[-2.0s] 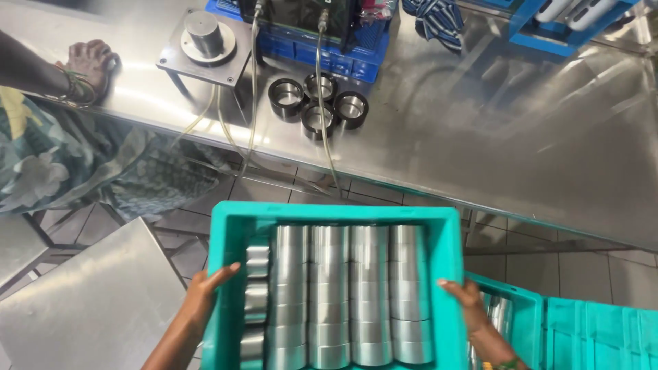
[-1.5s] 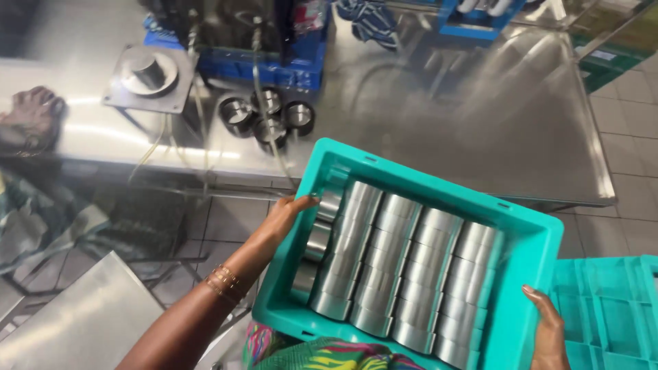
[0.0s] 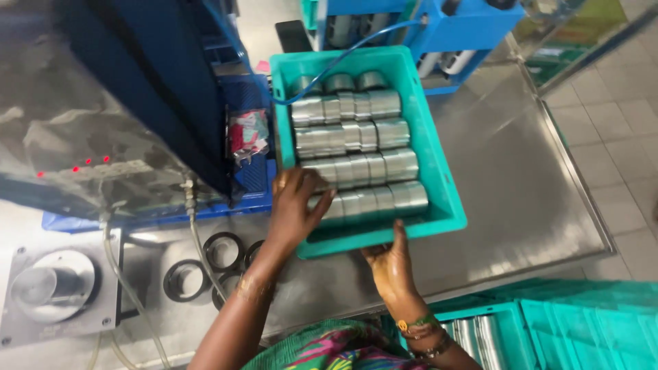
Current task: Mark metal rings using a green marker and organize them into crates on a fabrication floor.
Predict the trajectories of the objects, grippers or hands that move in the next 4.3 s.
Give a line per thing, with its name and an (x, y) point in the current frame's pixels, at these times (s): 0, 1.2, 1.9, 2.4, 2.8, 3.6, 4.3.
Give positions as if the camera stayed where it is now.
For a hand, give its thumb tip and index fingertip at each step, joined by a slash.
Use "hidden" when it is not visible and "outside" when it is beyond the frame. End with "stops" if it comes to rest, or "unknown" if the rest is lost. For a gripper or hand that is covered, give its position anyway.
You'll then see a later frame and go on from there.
left hand: (333, 192)/(324, 185) outside outside (395, 358)/(379, 356) (404, 352)/(389, 344) stops
right hand: (400, 224)/(382, 221) outside outside outside outside outside outside

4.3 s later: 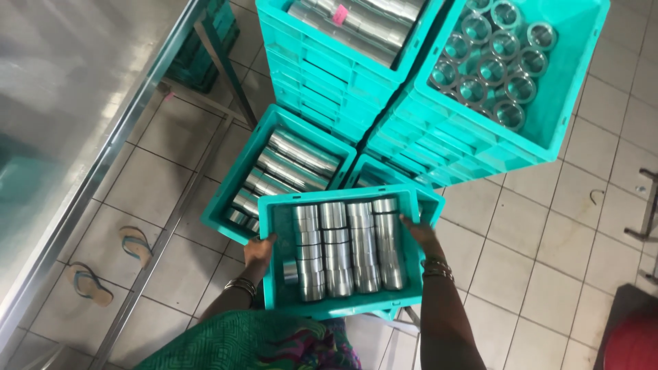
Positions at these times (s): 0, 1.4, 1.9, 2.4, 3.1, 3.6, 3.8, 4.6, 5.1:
teal crate of steel rings: (341, 252) (308, 228) (294, 132) (226, 65) outside stops
left hand: (274, 234)/(266, 242) (275, 137)/(278, 144) outside/(183, 14) outside (253, 246)/(264, 224) (143, 333)/(153, 320) outside outside outside

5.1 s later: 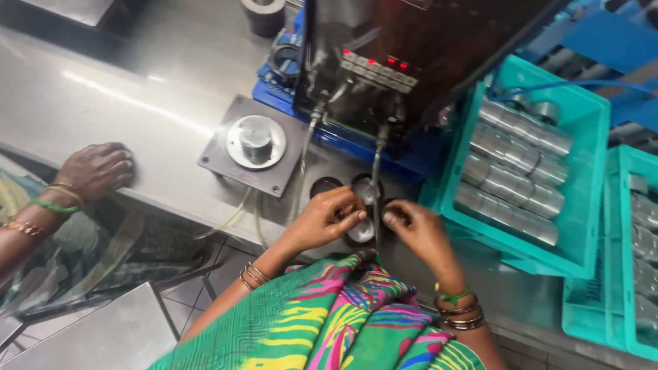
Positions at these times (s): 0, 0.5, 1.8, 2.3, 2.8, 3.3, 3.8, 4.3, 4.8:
pink handwritten tag: hidden hidden (404, 191) (413, 200) (422, 206) (426, 210) (430, 214) stops
left hand: (365, 216)/(360, 210) (372, 234)/(367, 228) (395, 201)/(396, 203) (397, 212)/(407, 214) (402, 217)/(413, 218) (406, 219)/(415, 218) (408, 222)/(419, 221) (408, 224)/(418, 223) (412, 226)/(419, 225)
right hand: (388, 216)/(392, 203) (433, 113)/(441, 94) (424, 201)/(418, 196) (444, 197)/(434, 199) (460, 204)/(441, 204) (465, 210)/(445, 209) (471, 214)/(446, 214) stops

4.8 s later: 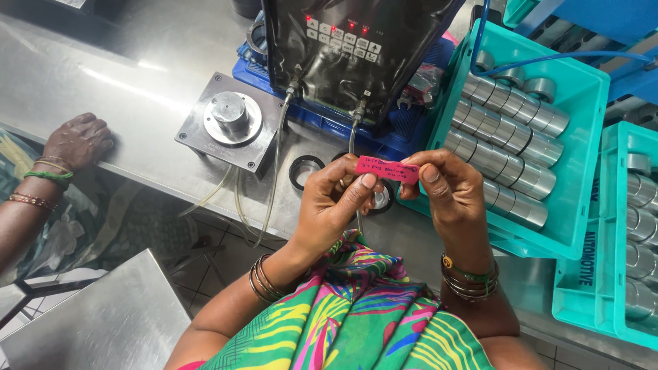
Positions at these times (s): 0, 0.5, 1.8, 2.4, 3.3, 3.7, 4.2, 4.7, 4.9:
pink handwritten tag: (387, 170) (387, 170) (385, 164) (389, 186) (234, 36) (254, 23) hidden hidden hidden
black-rimmed metal ring: (305, 173) (305, 173) (305, 173) (305, 173) (305, 173) (305, 173) (323, 163) stops
black-rimmed metal ring: (339, 198) (339, 198) (339, 198) (339, 198) (339, 198) (339, 198) (359, 196) (353, 205) (347, 205)
black-rimmed metal ring: hidden hidden hidden hidden (346, 161) (346, 161) (367, 162) (392, 191) (395, 193)
black-rimmed metal ring: (379, 198) (379, 198) (379, 198) (379, 198) (379, 198) (379, 198) (393, 185) (412, 216) (414, 220)
left hand: (369, 179)/(377, 180) (369, 179)/(378, 180) (364, 175)/(375, 175) (353, 174)/(374, 166) (220, 31)/(220, 37) (255, 30)/(250, 29) (343, 224)/(350, 192) (343, 220)/(334, 197) (338, 201)/(335, 183)
right hand: (426, 168)/(405, 165) (425, 169)/(407, 165) (411, 174)/(420, 148) (406, 180)/(418, 176) (420, 180)/(427, 174) (401, 189)/(404, 183) (356, 189)/(369, 169) (376, 207)/(388, 201) (377, 217)/(392, 203)

